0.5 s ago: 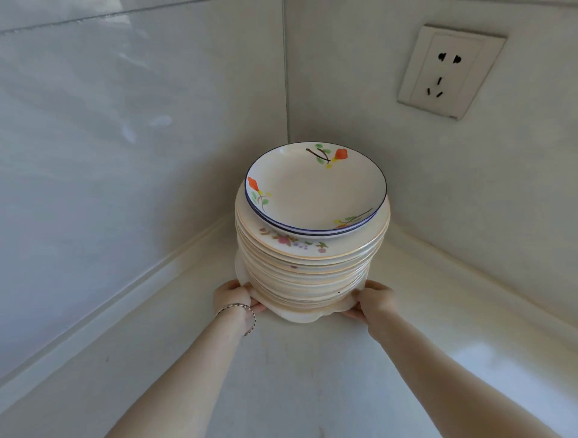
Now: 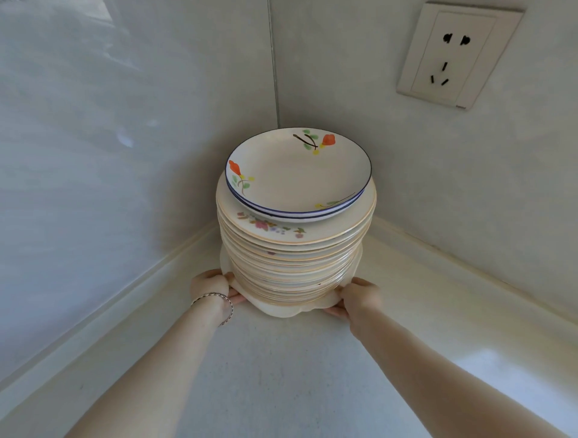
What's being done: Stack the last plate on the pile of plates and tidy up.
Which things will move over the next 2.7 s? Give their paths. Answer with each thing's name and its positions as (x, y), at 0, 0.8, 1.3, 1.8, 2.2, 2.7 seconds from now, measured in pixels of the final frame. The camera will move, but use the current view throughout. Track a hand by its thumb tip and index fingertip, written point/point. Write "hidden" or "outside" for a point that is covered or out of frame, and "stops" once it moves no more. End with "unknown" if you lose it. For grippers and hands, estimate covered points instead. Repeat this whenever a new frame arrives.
left hand: (232, 280)/(228, 269) (199, 216)/(206, 221) (203, 189)/(255, 206) (200, 181)/(235, 193) (204, 181)/(241, 197) (207, 141)/(237, 151)
right hand: (341, 299)/(335, 281) (395, 184)/(378, 189) (345, 162)/(322, 181) (364, 154)/(336, 166) (366, 157)/(336, 172) (349, 141)/(333, 158)

